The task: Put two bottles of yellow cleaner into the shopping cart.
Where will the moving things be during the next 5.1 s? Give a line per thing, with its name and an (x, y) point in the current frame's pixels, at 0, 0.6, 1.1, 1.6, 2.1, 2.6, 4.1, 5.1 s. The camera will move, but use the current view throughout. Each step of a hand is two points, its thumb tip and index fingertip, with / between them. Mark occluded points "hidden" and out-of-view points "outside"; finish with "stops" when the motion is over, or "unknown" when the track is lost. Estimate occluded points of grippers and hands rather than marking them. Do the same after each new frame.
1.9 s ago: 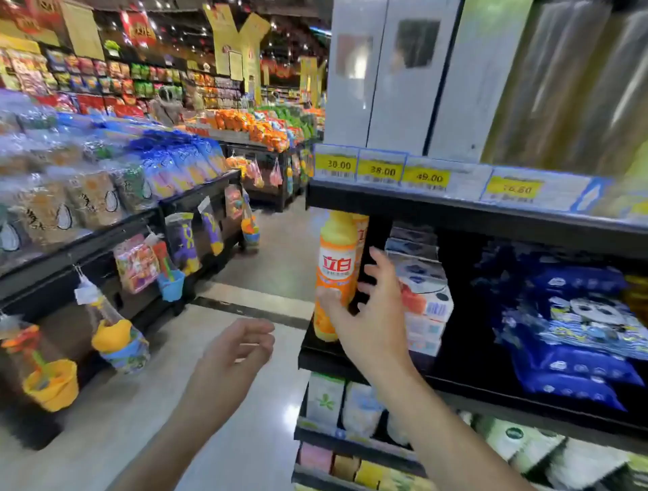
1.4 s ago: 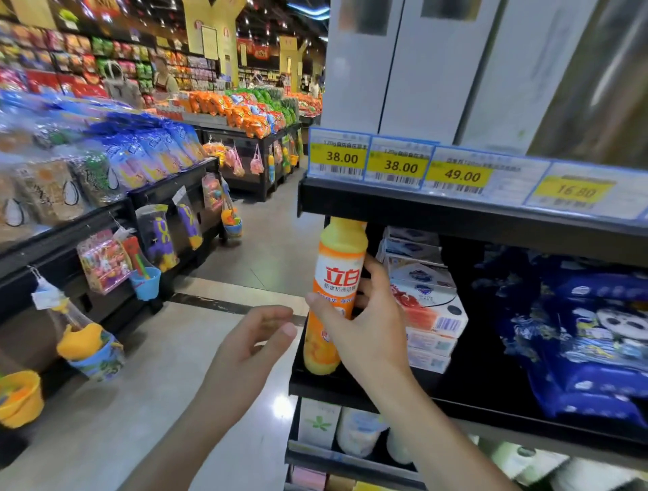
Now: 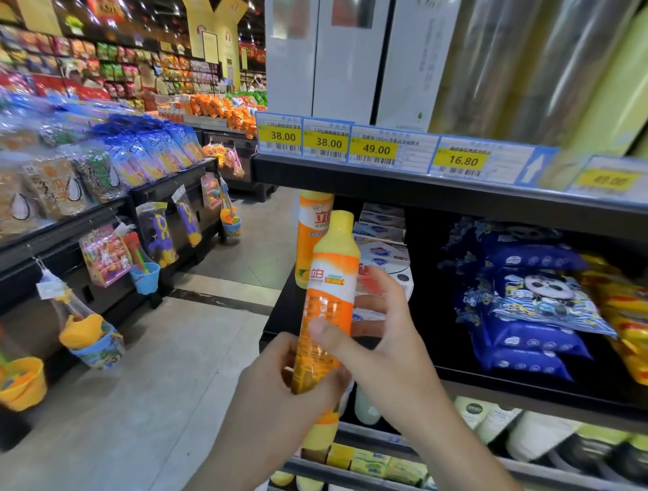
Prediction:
yellow cleaner bottle with orange label: (327, 326) (348, 311) (355, 340) (352, 349) (360, 362) (377, 360) (442, 279) (442, 279)
yellow cleaner bottle with orange label: (312, 235) (312, 235) (312, 235) (312, 235) (312, 235) (312, 235) (312, 235) (293, 261)
left hand: (347, 372)/(329, 348) (377, 385)/(328, 348) (344, 381)/(338, 347) (347, 380)/(369, 368) (374, 406)/(370, 354) (388, 396)/(388, 357) (298, 333)/(294, 306) (293, 321)/(277, 291)
right hand: (314, 332)/(366, 257) (309, 318)/(378, 257) (333, 332)/(378, 257) (352, 356)/(356, 285) (364, 368)/(353, 304) (357, 360)/(379, 296) (313, 277)/(336, 236) (276, 256)/(319, 214)

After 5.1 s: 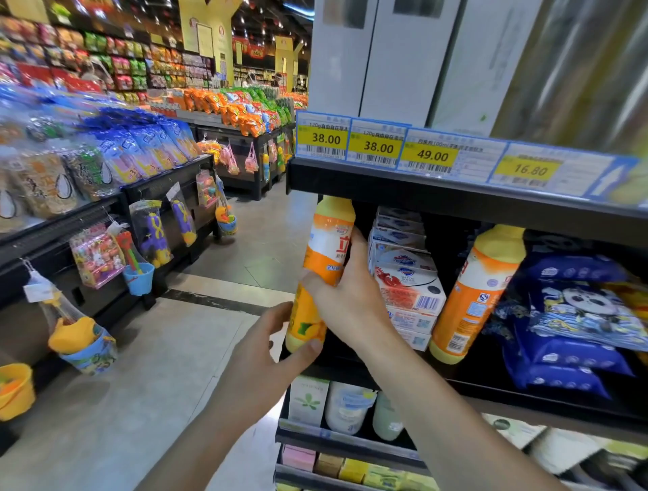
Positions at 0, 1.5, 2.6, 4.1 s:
yellow cleaner bottle with orange label: (321, 273) (382, 338) (400, 347) (406, 343)
left hand: (320, 338)/(301, 304) (425, 420)/(365, 343) (403, 380)/(403, 365) (440, 406)/(383, 330)
right hand: (302, 267)/(346, 221) (343, 342)/(404, 274) (400, 346)/(401, 290) (377, 340)/(430, 270)

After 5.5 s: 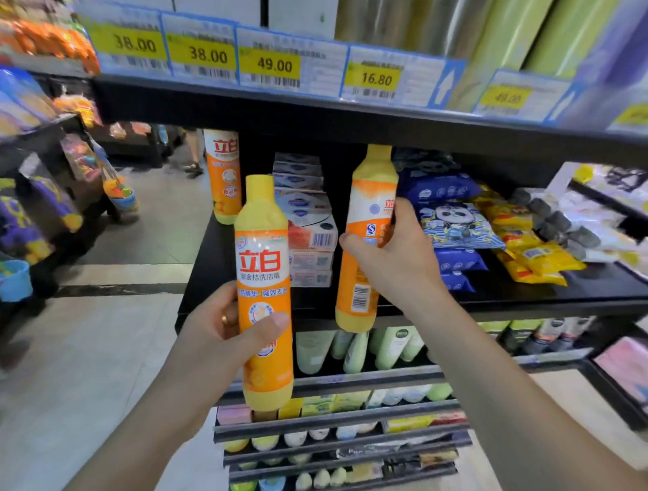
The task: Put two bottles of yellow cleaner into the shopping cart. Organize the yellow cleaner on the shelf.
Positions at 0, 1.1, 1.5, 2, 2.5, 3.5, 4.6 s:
yellow cleaner bottle with orange label: (366, 241) outside outside outside outside outside outside
yellow cleaner bottle with orange label: (264, 294) outside outside outside outside outside outside
left hand: (280, 321)/(272, 284) outside outside outside outside outside outside
right hand: (344, 234)/(370, 214) outside outside outside outside outside outside

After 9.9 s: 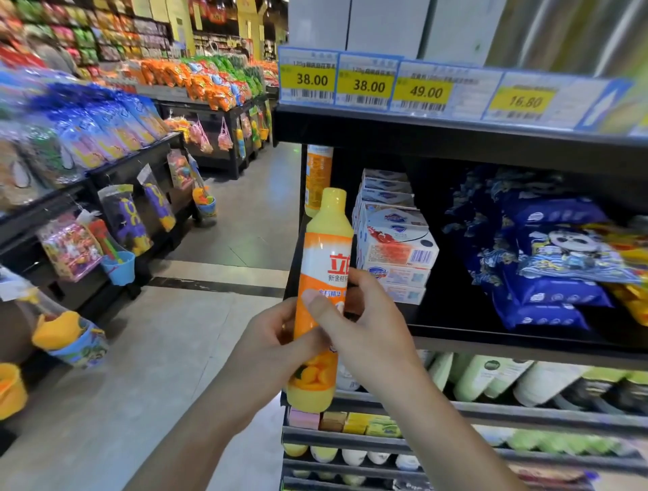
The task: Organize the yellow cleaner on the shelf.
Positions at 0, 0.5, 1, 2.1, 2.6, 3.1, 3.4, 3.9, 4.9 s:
yellow cleaner bottle with orange label: (322, 299) (317, 296) (319, 301) (321, 308) (303, 294) (300, 296) (302, 290) (362, 285) (474, 243)
right hand: (306, 287)/(329, 268) (274, 294)/(347, 226) (295, 288)/(337, 228) (309, 271)/(334, 224) (273, 293)/(346, 227) (275, 289)/(320, 235) (284, 282)/(319, 231) (338, 299)/(379, 244) (448, 260)/(500, 224)

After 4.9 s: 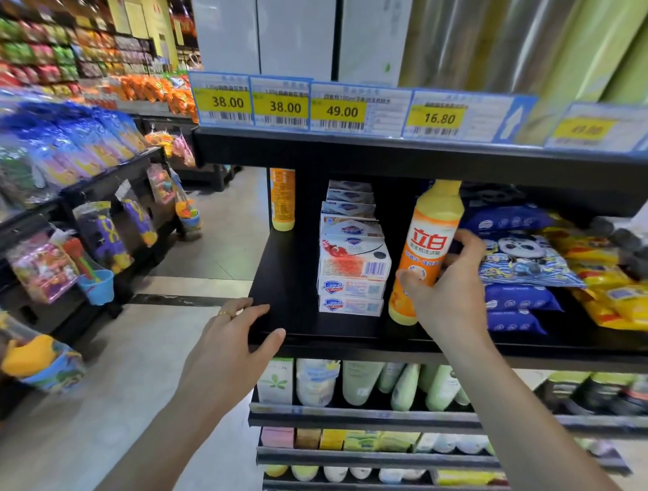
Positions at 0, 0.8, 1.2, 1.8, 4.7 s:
yellow cleaner bottle with orange label: (282, 197) (282, 197) (282, 197) (282, 170) (250, 318)
left hand: (279, 325)/(266, 298) (263, 326)/(257, 302) (260, 314)/(259, 291) (258, 307)/(253, 280) (165, 296)/(193, 270)
right hand: (401, 271)/(449, 234) (294, 293)/(302, 273) (240, 216)/(281, 194) (270, 188)/(303, 185) (228, 318)/(262, 262)

